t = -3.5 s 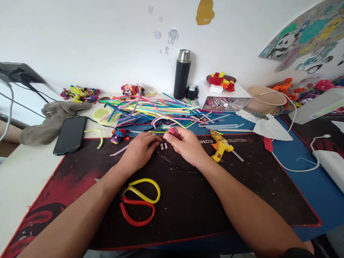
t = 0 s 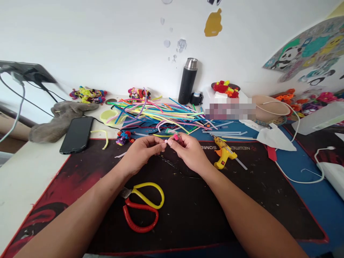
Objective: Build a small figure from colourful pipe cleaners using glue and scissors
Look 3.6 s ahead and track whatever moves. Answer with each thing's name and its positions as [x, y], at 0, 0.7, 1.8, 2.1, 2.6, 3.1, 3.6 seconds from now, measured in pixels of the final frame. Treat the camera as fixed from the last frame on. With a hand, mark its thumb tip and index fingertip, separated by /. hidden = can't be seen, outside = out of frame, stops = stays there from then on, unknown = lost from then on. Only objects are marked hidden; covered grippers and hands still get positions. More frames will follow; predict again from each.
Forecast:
pink lighter: [176, 138] [169, 142] [171, 146] [170, 147] [170, 146] [173, 140] [175, 139]
right hand: [165, 139]/[169, 144] [164, 142]/[176, 154] [164, 149]/[174, 156] [164, 150]/[175, 157] [164, 150]/[176, 156] [165, 142]/[170, 151] [165, 140]/[173, 146]

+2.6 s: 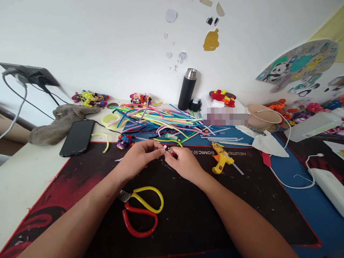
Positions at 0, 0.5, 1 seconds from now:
pink lighter: [170, 150] [173, 145] [175, 143]
right hand: [164, 154]/[176, 160] [166, 146]/[171, 155] [166, 144]/[173, 151]

